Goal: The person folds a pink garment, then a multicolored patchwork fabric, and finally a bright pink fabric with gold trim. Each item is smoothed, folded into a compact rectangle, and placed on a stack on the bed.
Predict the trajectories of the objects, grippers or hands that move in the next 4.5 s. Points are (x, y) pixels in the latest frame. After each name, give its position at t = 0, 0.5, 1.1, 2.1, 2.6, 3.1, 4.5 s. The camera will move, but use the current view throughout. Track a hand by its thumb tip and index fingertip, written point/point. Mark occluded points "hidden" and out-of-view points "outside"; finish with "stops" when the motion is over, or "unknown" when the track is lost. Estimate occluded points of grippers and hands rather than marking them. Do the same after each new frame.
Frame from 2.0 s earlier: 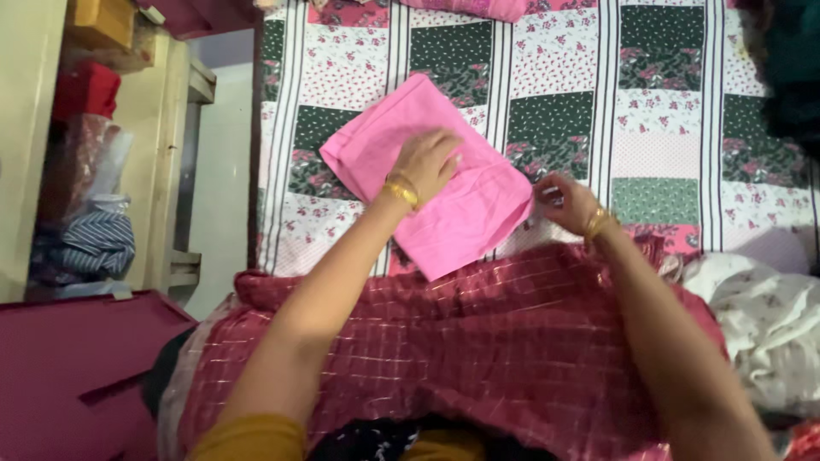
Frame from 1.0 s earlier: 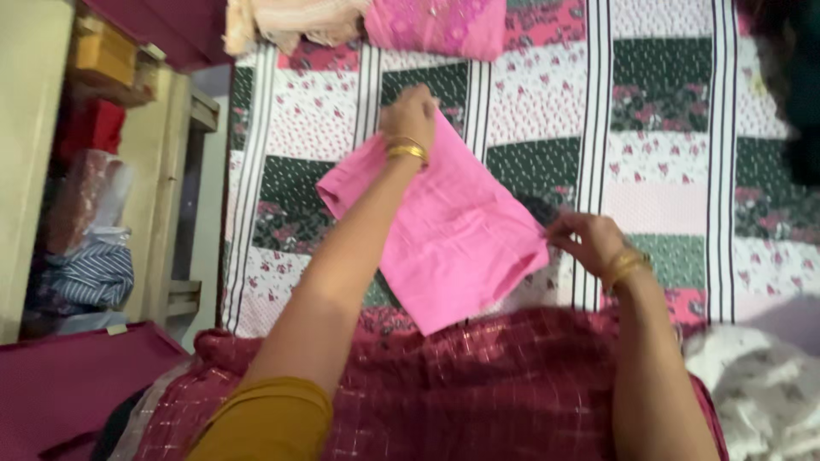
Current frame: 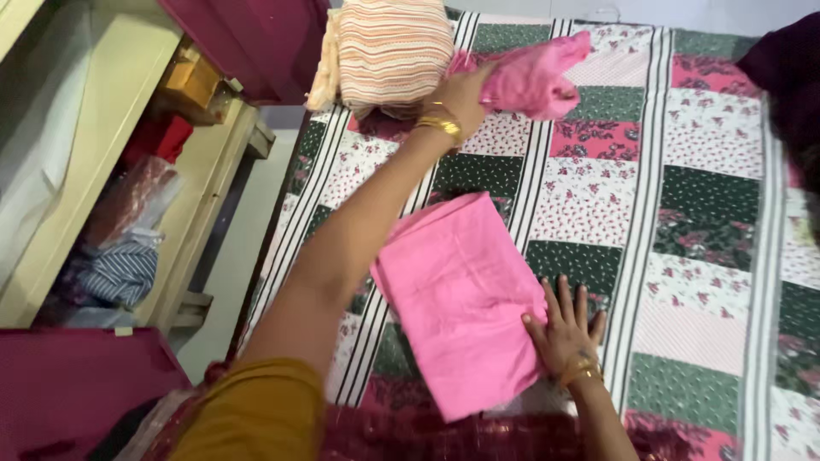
plain pink garment: (461, 305) (458, 299) (468, 358) (573, 350) (588, 358) (471, 350) (534, 87)
pink embroidered top: (525, 77) (260, 260) (284, 316) (419, 336) (423, 336) (375, 283) (418, 90)
left hand: (485, 105)/(495, 63) (223, 251)/(226, 228) (263, 303)/(265, 270) (463, 382)/(485, 337) (464, 409)/(497, 378) (469, 419)/(475, 398) (488, 113)/(501, 111)
right hand: (523, 318)/(547, 279) (526, 322)/(562, 286) (421, 393)/(412, 355) (677, 358)/(665, 364) (686, 356)/(668, 342) (406, 392)/(413, 322) (536, 299)/(573, 277)

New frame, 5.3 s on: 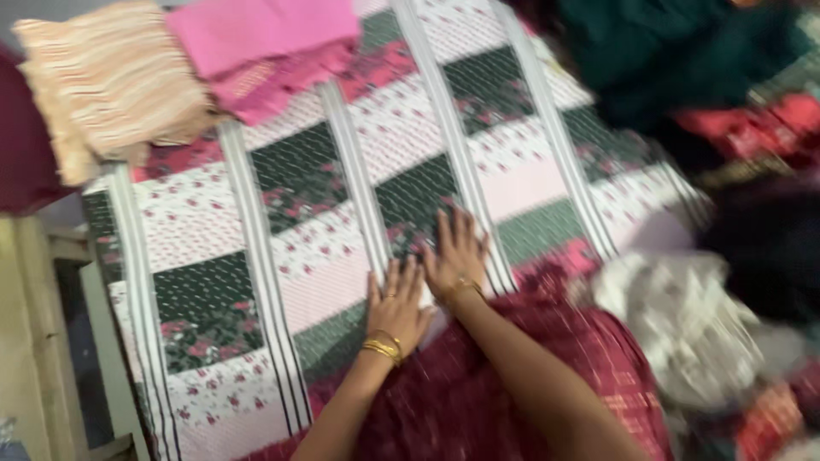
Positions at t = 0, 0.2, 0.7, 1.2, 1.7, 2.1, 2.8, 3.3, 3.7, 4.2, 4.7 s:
multicolored patchwork fabric: (775, 423) (775, 423) (775, 423) outside outside outside outside outside outside outside outside
left hand: (431, 304)/(421, 262) (418, 345)/(419, 304) (398, 346)/(399, 317) outside/(626, 452) outside (388, 374)/(398, 373) outside (98, 417)/(102, 395) outside outside outside
right hand: (426, 248)/(445, 213) (431, 253)/(450, 217) (680, 415)/(671, 393) outside outside outside outside outside outside outside outside

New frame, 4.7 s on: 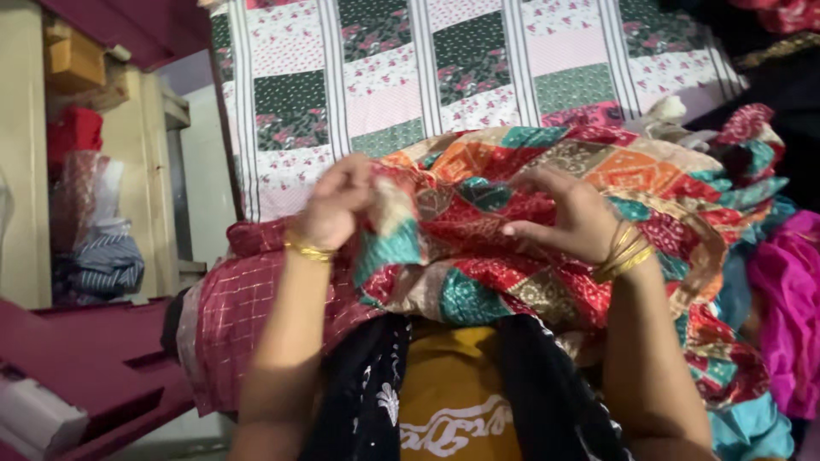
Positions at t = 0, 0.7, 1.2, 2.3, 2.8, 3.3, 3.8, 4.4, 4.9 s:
multicolored patchwork fabric: (538, 230) (543, 233) (492, 233) (534, 226) (515, 216) (477, 218) (524, 229) (474, 230) (536, 236)
left hand: (365, 189)/(360, 188) (396, 216)/(410, 213) (266, 190)/(270, 181) (403, 207)/(398, 204) (369, 204)/(374, 195) (289, 183)/(288, 172) (387, 207)/(390, 220) (149, 208)/(166, 213) (400, 194)/(402, 171)
right hand: (508, 231)/(509, 185) (427, 235)/(425, 221) (503, 203)/(527, 209) (450, 202)/(447, 203) (427, 213)/(423, 156) (579, 240)/(595, 257) (421, 196)/(399, 156) (533, 168)/(532, 156) (411, 194)/(414, 182)

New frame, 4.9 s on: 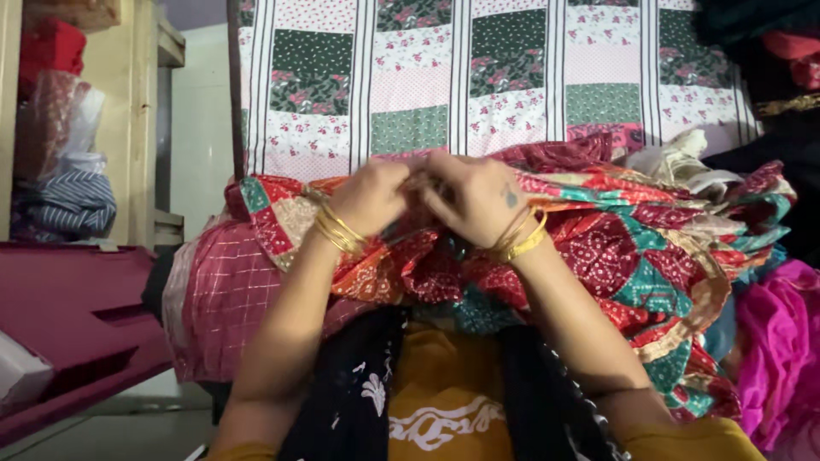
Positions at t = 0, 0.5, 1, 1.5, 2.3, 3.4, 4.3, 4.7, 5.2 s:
multicolored patchwork fabric: (551, 250) (510, 244) (559, 254) (525, 251) (523, 249) (517, 248) (519, 247) (509, 241) (507, 247)
left hand: (420, 184)/(426, 162) (229, 160)/(236, 141) (459, 220)/(467, 200) (344, 180)/(353, 169) (483, 202)/(488, 198) (442, 169)/(451, 166) (455, 168)/(454, 158) (462, 197)/(458, 163) (407, 144)/(404, 139)
right hand: (434, 187)/(438, 175) (563, 177)/(580, 186) (445, 207)/(464, 198) (566, 223)/(568, 213) (484, 229)/(500, 174) (472, 179)/(487, 171) (463, 182)/(479, 177) (463, 172)/(483, 171) (460, 186)/(479, 189)

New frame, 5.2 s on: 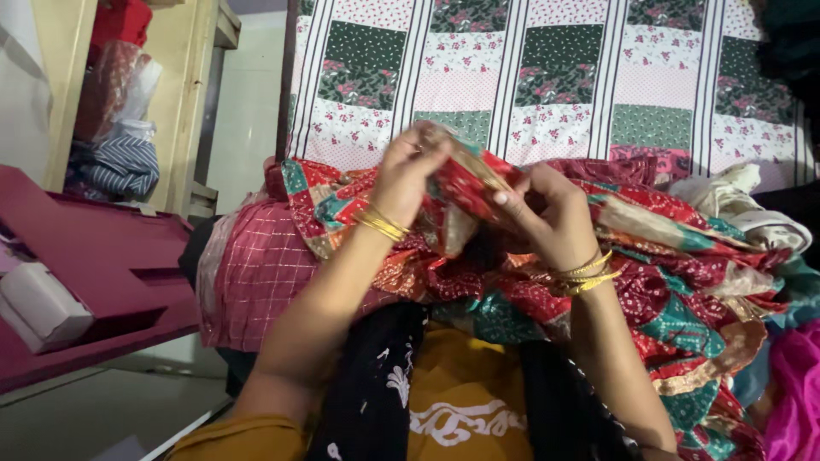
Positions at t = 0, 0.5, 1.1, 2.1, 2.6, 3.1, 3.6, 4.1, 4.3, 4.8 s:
multicolored patchwork fabric: (538, 262) (526, 245) (555, 259) (529, 251) (518, 236) (521, 236) (541, 251) (527, 248) (510, 246) (515, 246)
left hand: (449, 148)/(447, 142) (305, 92)/(305, 88) (468, 163)/(469, 147) (365, 121)/(360, 114) (309, 112)/(313, 104) (313, 112)/(319, 111) (333, 115)/(342, 110) (333, 124)/(340, 116) (326, 126)/(334, 117) (315, 125)/(322, 119)
right hand: (499, 196)/(517, 202) (582, 237)/(589, 252) (475, 206)/(485, 177) (541, 198)/(534, 197) (554, 200)/(572, 158) (569, 227)/(568, 228) (472, 217)/(472, 202) (449, 199)/(448, 196) (478, 178)/(479, 188) (507, 183)/(527, 207)

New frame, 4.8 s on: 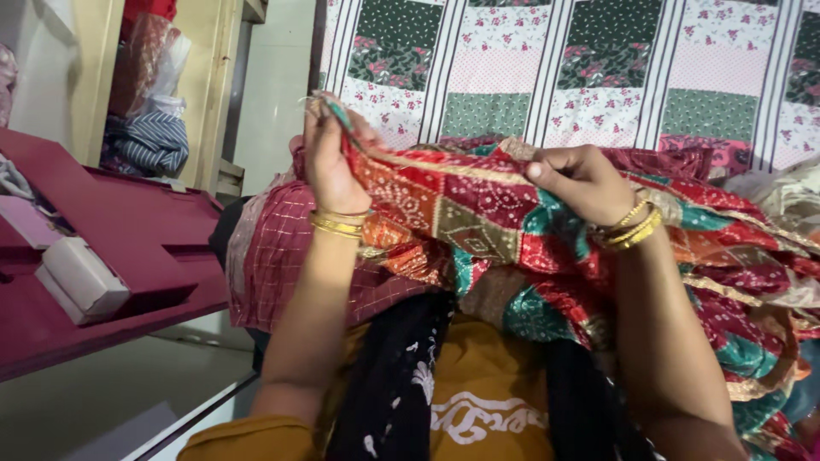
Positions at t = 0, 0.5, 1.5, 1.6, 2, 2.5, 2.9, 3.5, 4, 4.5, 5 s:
multicolored patchwork fabric: (538, 237) (570, 242) (527, 221) (528, 219) (543, 239) (555, 225) (559, 221) (543, 229) (523, 223) stops
left hand: (327, 110)/(335, 104) (463, 159)/(480, 110) (266, 85)/(261, 72) (303, 111)/(294, 87) (515, 206)/(532, 157) (494, 247)/(518, 237) (524, 244)/(540, 237) (465, 117)/(466, 114) (362, 74)/(358, 57) (371, 92)/(368, 75) (380, 102)/(380, 89)
right hand: (531, 169)/(551, 195) (557, 184)/(561, 200) (607, 204)/(611, 205) (594, 199)/(599, 188) (578, 234)/(585, 211) (599, 222)/(623, 203) (621, 209)/(635, 191) (706, 178)/(705, 167) (628, 188)/(621, 166) (536, 196)/(537, 180) (563, 215)/(561, 215)

